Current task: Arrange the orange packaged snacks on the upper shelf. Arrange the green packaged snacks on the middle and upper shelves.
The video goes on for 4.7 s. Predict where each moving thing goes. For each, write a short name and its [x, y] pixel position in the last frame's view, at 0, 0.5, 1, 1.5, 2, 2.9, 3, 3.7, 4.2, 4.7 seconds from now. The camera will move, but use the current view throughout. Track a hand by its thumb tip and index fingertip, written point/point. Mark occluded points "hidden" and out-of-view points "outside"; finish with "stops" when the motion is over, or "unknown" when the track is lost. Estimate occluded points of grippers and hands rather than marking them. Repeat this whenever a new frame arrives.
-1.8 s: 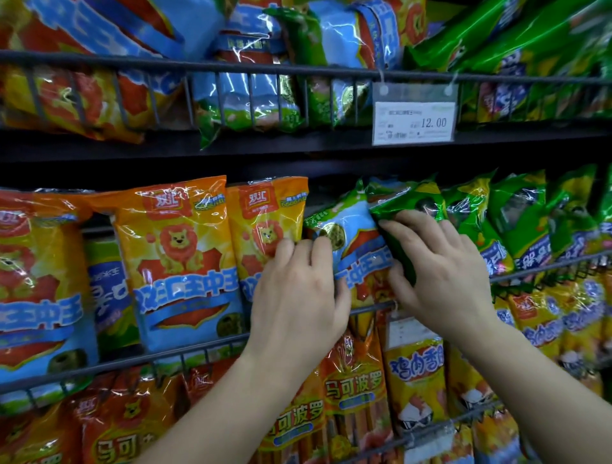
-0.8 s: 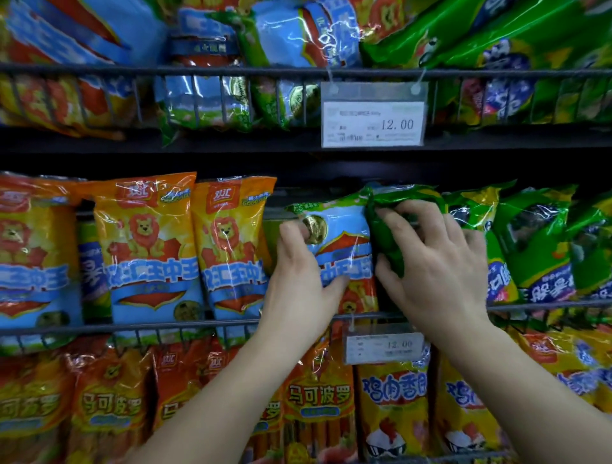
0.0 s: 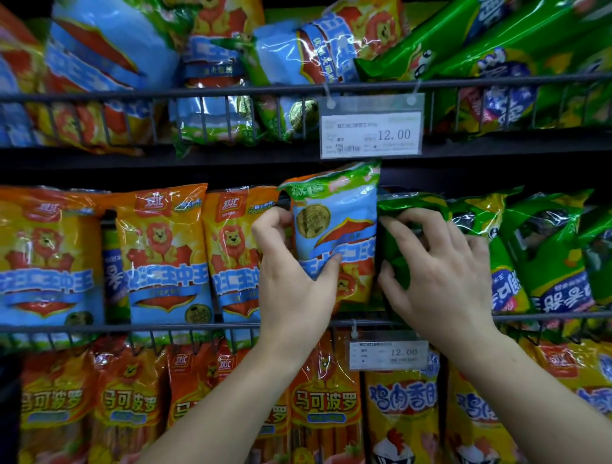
orange and blue sausage pack with lion: [335, 239] [373, 225] [309, 212] [296, 231] [320, 257] [325, 253] [324, 253] [327, 261] [321, 262] [321, 262]
green corn sausage pack: [414, 251] [415, 264] [412, 263] [409, 255] [408, 254] [402, 257] [401, 257] [400, 258] [408, 261] [411, 263]
green corn sausage pack: [490, 256] [490, 256] [490, 256] [490, 256] [490, 256] [490, 256] [490, 256] [490, 256] [490, 256] [475, 265]
left hand: [340, 251]/[298, 217] [351, 243]/[350, 169] [304, 227]/[345, 147] [317, 254]/[356, 253] [337, 265]/[363, 244] [305, 231]/[286, 199] [304, 223]/[292, 196] [322, 224]/[315, 201] [386, 232]/[350, 208] [432, 256]/[364, 203]
right hand: [386, 258]/[390, 217] [396, 259]/[410, 244] [397, 264]/[412, 242] [395, 268]/[407, 216] [393, 276]/[397, 230] [354, 260]/[375, 268] [356, 257]/[375, 267] [369, 275]/[381, 277] [465, 280]/[473, 257] [495, 296]/[499, 250]

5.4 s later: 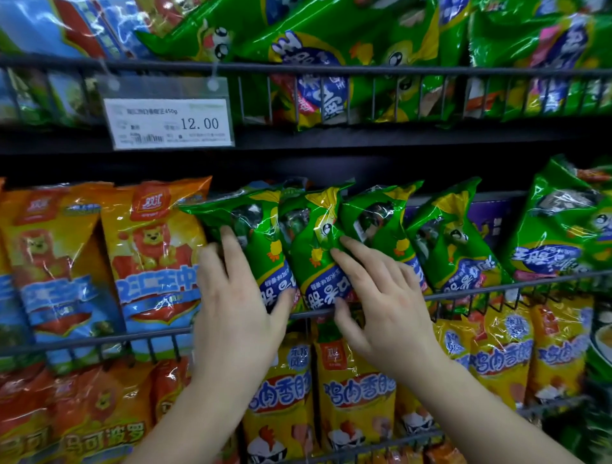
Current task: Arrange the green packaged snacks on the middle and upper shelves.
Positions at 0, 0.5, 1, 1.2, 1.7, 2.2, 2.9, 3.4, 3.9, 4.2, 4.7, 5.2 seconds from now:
green corn sausage pack: [251, 258] [249, 259] [265, 255] [277, 249] [312, 235] [301, 238] [290, 226] [312, 265] [359, 238] [358, 231] [313, 245] [274, 231]
green corn sausage pack: [318, 256] [314, 258] [331, 253] [343, 253] [365, 250] [360, 250] [354, 249] stops
green corn sausage pack: [385, 244] [384, 249] [396, 246] [410, 242] [434, 245] [433, 243] [440, 245] stops
green corn sausage pack: [457, 249] [457, 249] [457, 249] [472, 239] [494, 238] stops
left hand: [297, 282]/[230, 218] [291, 286]/[231, 225] [303, 284]/[248, 217] [312, 279]/[265, 209] [339, 272]/[309, 196] [323, 266]/[288, 193] [271, 262]/[253, 179] [262, 281]/[307, 212] [309, 258]/[248, 181] [352, 270]/[289, 242] [322, 252]/[281, 224] [295, 241]/[254, 185]
right hand: [337, 294]/[337, 249] [339, 296]/[337, 249] [360, 280]/[354, 240] [375, 271]/[370, 231] [392, 271]/[397, 223] [395, 261]/[396, 228] [377, 253]/[409, 193] [332, 315]/[357, 219] [379, 285]/[391, 248] [400, 282]/[391, 251] [382, 310]/[381, 269] [299, 274]/[325, 207]

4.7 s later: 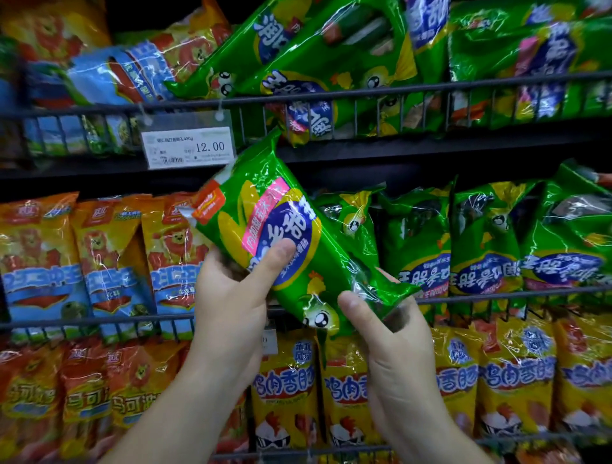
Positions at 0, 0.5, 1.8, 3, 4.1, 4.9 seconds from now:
green corn sausage pack: [292, 244] [247, 231] [249, 251] [265, 253] [260, 252] [260, 252]
green corn sausage pack: [349, 251] [349, 251] [349, 251] [342, 257] [357, 227] [394, 214]
left hand: [291, 249]/[270, 227] [267, 239]/[239, 195] [263, 248]/[219, 197] [303, 267]/[285, 202] [307, 273]/[294, 221] [352, 286]/[325, 238]
right hand: [339, 300]/[359, 268] [274, 267]/[301, 213] [268, 257]/[297, 200] [324, 262]/[376, 203] [332, 222]/[398, 166] [388, 200]/[465, 169]

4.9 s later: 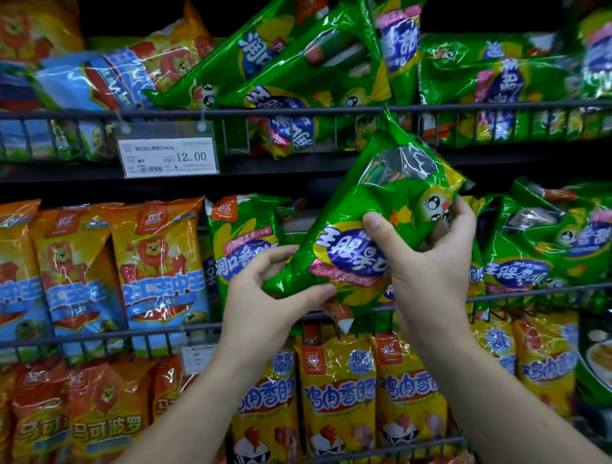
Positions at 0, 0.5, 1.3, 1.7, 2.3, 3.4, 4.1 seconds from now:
green corn sausage pack: [373, 225] [345, 237] [341, 283] [350, 302] [356, 256] [323, 223] [321, 232]
left hand: [335, 295]/[308, 248] [297, 249]/[269, 218] [318, 246]/[293, 200] [331, 253]/[300, 204] [352, 278]/[344, 237] [322, 226]/[312, 200] [317, 238]/[302, 207]
right hand: [369, 212]/[435, 184] [394, 240]/[419, 244] [324, 285]/[350, 232] [326, 298]/[335, 263] [349, 241]/[361, 225] [319, 206]/[340, 188] [332, 242]/[348, 189]

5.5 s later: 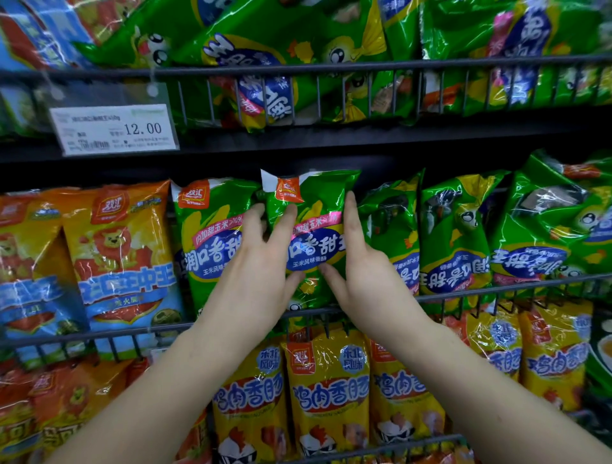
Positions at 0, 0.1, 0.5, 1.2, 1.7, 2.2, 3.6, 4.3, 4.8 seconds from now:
green corn sausage pack: [392, 247] [392, 247] [392, 247] [403, 245] [407, 245] [420, 239] [445, 187] [468, 214] [498, 199]
green corn sausage pack: [457, 244] [457, 244] [457, 244] [473, 240] [483, 237] [498, 233] [542, 269] stops
left hand: [305, 268]/[293, 196] [298, 277]/[292, 213] [362, 277]/[349, 236] [428, 249]/[371, 199] [422, 254]/[376, 197] [430, 251]/[386, 191] [437, 220]/[480, 112] [454, 256]/[496, 147] [448, 227]/[412, 197]
right hand: [318, 260]/[357, 187] [322, 264]/[349, 189] [431, 229]/[437, 202] [458, 213]/[469, 166] [465, 212]/[479, 165] [471, 213]/[483, 162] [530, 177]/[550, 114] [481, 226]/[511, 172] [538, 195]/[550, 156]

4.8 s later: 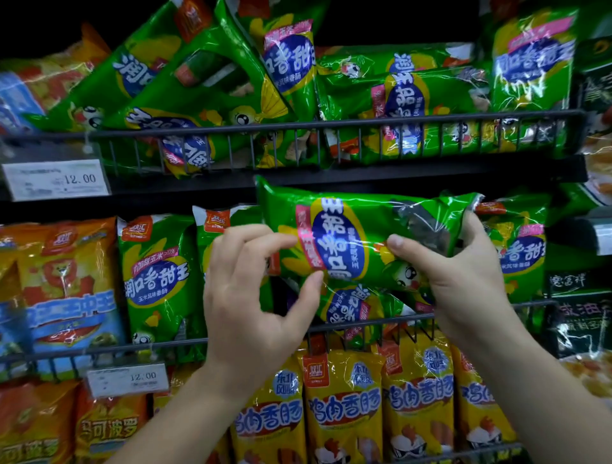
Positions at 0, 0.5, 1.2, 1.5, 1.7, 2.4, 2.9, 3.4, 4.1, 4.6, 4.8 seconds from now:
green corn sausage pack: [363, 241] [345, 236] [258, 223] [263, 238] [263, 243] [282, 246] [306, 254] [320, 251] [322, 265] [321, 266] [317, 267]
green corn sausage pack: [356, 306] [356, 306] [356, 306] [341, 294] [338, 289] [372, 267] [380, 269] [388, 271] [386, 270] [381, 271] [379, 273]
left hand: [316, 266]/[291, 239] [349, 253]/[325, 231] [275, 231]/[243, 203] [272, 243]/[239, 211] [271, 247]/[237, 216] [298, 248]/[267, 223] [325, 261]/[288, 230] [333, 251]/[305, 226] [315, 287]/[311, 222] [313, 313]/[315, 247] [313, 313]/[313, 247]
right hand: [387, 239]/[440, 198] [373, 259]/[402, 242] [383, 252]/[403, 231] [330, 282]/[348, 243] [320, 293]/[337, 250] [371, 268]/[395, 238] [379, 269]/[406, 229] [386, 271]/[414, 230] [385, 273]/[415, 228] [384, 273]/[416, 224] [383, 270]/[424, 218]

